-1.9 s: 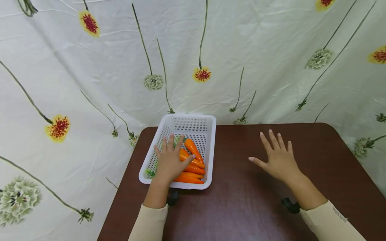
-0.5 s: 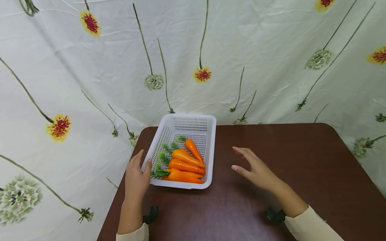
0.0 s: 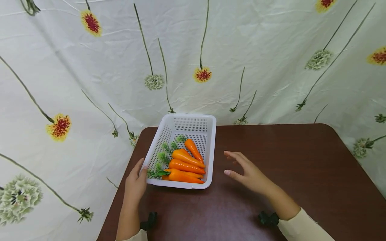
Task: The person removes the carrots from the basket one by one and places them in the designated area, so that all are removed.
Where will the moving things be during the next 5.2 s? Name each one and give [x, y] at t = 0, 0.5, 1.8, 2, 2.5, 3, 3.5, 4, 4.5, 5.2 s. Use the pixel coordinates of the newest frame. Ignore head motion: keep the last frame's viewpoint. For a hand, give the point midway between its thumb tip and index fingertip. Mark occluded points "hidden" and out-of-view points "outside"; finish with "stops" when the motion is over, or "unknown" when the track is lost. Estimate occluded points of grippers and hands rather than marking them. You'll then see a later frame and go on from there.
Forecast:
toy carrot with dark green leaves: [181, 176] [181, 176] [181, 176] [181, 176] [191, 174] [191, 173] [189, 173] [190, 173] [190, 171] [191, 164]
left hand: [136, 161] [138, 163] [149, 170] stops
right hand: [217, 162] [207, 167] [185, 171] [183, 171] [179, 170] [179, 173] [179, 174] [178, 174] [179, 170] [181, 162]

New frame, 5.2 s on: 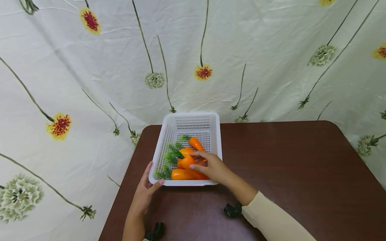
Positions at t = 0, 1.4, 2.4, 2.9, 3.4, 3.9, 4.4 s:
toy carrot with dark green leaves: [191, 163] [214, 148] [233, 149] [236, 154] [238, 158] [238, 163] [239, 164]
right hand: [182, 161] [209, 141] [230, 141] [232, 143] [233, 147] [232, 151] [232, 152]

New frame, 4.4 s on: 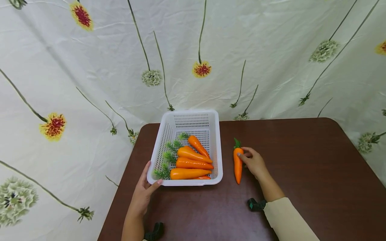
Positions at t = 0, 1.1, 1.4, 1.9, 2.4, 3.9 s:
right hand: [231, 151] [234, 150] [237, 149] [236, 145] [226, 146] [193, 157]

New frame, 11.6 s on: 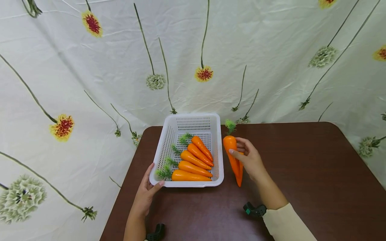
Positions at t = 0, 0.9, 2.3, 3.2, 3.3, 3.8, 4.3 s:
toy carrot with light green leaves: [232, 153] [248, 156] [247, 165] stops
right hand: [224, 144] [243, 146] [244, 157] [244, 157] [245, 157] [247, 155] [244, 151]

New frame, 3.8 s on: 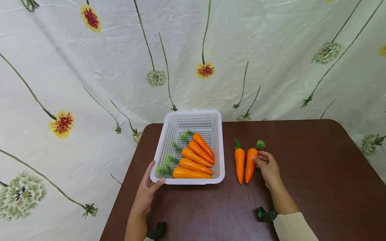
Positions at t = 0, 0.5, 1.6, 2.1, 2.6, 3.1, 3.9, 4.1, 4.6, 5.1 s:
right hand: [248, 153] [245, 149] [221, 152] [207, 155] [195, 160] [187, 163] [180, 166] [178, 167] [177, 170] [177, 171]

